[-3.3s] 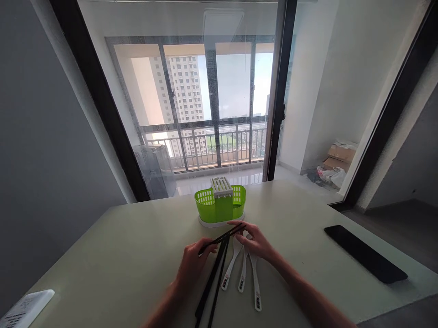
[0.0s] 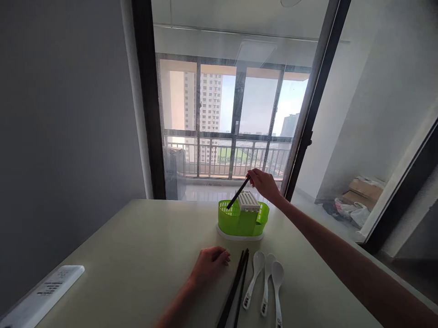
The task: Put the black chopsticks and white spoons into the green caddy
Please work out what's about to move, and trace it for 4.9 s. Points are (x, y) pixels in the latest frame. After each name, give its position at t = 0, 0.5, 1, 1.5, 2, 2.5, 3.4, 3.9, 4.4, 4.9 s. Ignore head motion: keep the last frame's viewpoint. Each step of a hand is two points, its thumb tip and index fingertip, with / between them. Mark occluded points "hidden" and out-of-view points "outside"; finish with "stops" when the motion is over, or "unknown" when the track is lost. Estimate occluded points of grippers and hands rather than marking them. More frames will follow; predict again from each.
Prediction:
pair of black chopsticks: (238, 192) (233, 200) (234, 199) (235, 201) stops
pair of black chopsticks: (232, 289) (232, 289) (232, 289) (232, 289) (232, 289) (232, 289) (229, 295) (213, 264) (210, 259) (227, 242)
left hand: (229, 252)/(230, 260) (230, 254)/(231, 263) (230, 256)/(232, 264) (230, 257)/(232, 265) (242, 284)/(235, 270) (241, 283)/(235, 279) (236, 281)/(232, 278) (219, 259)/(222, 257) (213, 254)/(218, 253) (228, 244)/(228, 242)
right hand: (249, 170)/(248, 179) (233, 179)/(234, 188) (231, 183)/(235, 182) (232, 191)/(239, 184) (247, 201)/(251, 194) (307, 291)/(307, 287) (309, 314)/(308, 311) stops

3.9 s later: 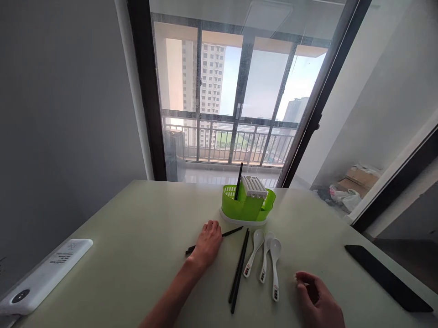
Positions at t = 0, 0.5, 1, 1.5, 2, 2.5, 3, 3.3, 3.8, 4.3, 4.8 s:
pair of black chopsticks: (214, 240) (211, 235) (229, 220) (240, 239) (248, 244) (251, 247) (252, 247) (253, 245) (254, 245) (254, 243) (223, 184)
left hand: (218, 236)/(221, 234) (213, 232)/(218, 231) (230, 222)/(230, 220) (235, 228)/(234, 229) (244, 234)/(244, 237) (248, 238)/(249, 239) (251, 239)/(253, 246) (245, 234)/(251, 238) (241, 230)/(243, 235) (240, 228)/(242, 234) (208, 179)/(206, 178)
right hand: (299, 280)/(298, 278) (300, 280)/(298, 278) (297, 281)/(296, 278) (287, 278)/(282, 279) (278, 283)/(277, 272) (280, 281)/(276, 270) (287, 277)/(281, 275) (289, 277)/(283, 276) (289, 278)/(283, 277) (287, 276)/(281, 275) (287, 273)/(281, 279)

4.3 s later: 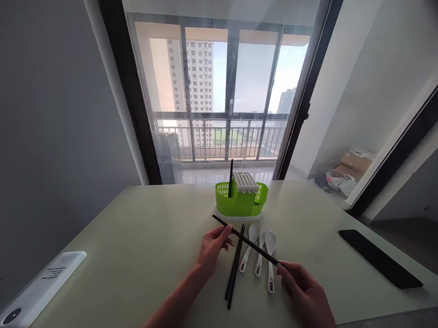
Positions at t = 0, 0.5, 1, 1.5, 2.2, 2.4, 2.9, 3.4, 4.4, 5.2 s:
pair of black chopsticks: (246, 241) (210, 184) (220, 176) (227, 176) stops
pair of black chopsticks: (235, 266) (235, 266) (235, 266) (235, 266) (235, 266) (235, 266) (234, 262) (227, 238) (252, 229) (255, 233)
left hand: (232, 226)/(235, 232) (196, 180)/(195, 180) (218, 167)/(216, 170) (230, 171)/(226, 172) (209, 202)/(205, 207) (222, 219)/(219, 226) (243, 247)/(235, 242) (226, 241)/(226, 243) (245, 216)/(242, 214) (252, 223)/(249, 222)
right hand: (280, 269)/(276, 269) (280, 266)/(276, 273) (278, 266)/(274, 271) (277, 266)/(273, 271) (278, 265)/(273, 270) (278, 265)/(272, 271) (276, 267)/(272, 272) (276, 267)/(272, 274) (281, 266)/(274, 280) (280, 267)/(274, 281)

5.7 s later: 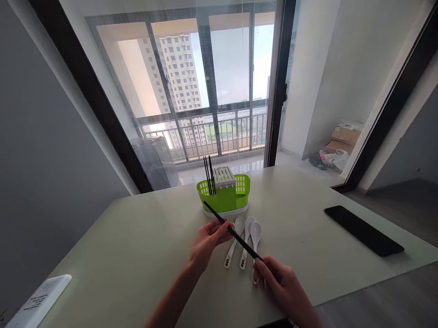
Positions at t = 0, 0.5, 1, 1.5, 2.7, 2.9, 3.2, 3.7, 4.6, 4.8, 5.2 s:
pair of black chopsticks: (234, 233) (231, 233) (173, 169) (202, 176) (208, 175) stops
white spoon: (235, 242) (235, 242) (235, 242) (235, 242) (235, 242) (235, 242) (234, 242) (234, 246) (208, 180) (203, 169) (208, 177)
left hand: (229, 223)/(230, 222) (217, 216)/(218, 217) (170, 165)/(167, 165) (205, 172)/(202, 173) (250, 217)/(252, 216) (243, 221)/(250, 216) (232, 218)/(241, 218) (238, 219)/(244, 220) (202, 162)/(200, 152) (197, 155)/(194, 145) (205, 170)/(204, 166)

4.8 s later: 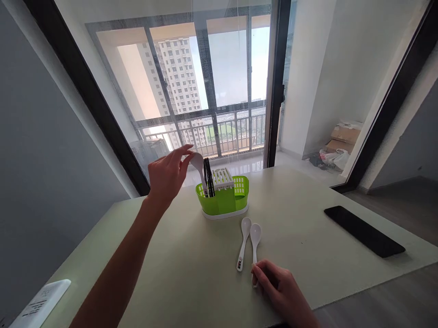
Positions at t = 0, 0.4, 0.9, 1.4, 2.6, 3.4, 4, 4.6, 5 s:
white spoon: (201, 172) (206, 180) (210, 191) (209, 194) stops
white spoon: (244, 243) (244, 243) (244, 243) (244, 243) (242, 253) (236, 269) (214, 255) hidden hidden
left hand: (195, 158)/(191, 148) (203, 172)/(202, 168) (207, 188)/(206, 186) (207, 198)/(205, 195) (260, 232)/(254, 220) (259, 240)/(264, 230) (246, 222)/(246, 225) (232, 188)/(245, 173) (246, 190)/(255, 174)
right hand: (254, 268)/(256, 285) (254, 268)/(255, 284) (254, 268)/(255, 284) (253, 267)/(255, 284) (253, 267)/(256, 285) (242, 225)/(243, 236) (222, 185)/(222, 190) (213, 157)/(214, 162) (220, 156)/(221, 161)

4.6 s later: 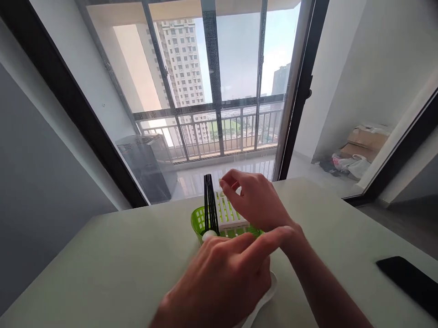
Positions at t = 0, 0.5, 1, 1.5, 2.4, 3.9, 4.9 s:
white spoon: hidden hidden hidden (202, 215) (192, 217) (200, 224) (200, 224)
white spoon: (262, 301) (262, 301) (262, 301) (262, 301) (262, 301) (274, 288) (261, 290)
left hand: (258, 257)/(286, 234) (281, 256)/(300, 230) (282, 260)/(295, 229) (215, 217)/(214, 202) (198, 217)/(192, 210) (290, 323)/(278, 269) (272, 303)/(270, 294)
right hand: (222, 183)/(222, 189) (232, 179)/(233, 185) (236, 180)/(237, 186) (236, 181)/(238, 185) (236, 183)/(237, 188) (236, 186)/(235, 191) (236, 188)/(236, 195)

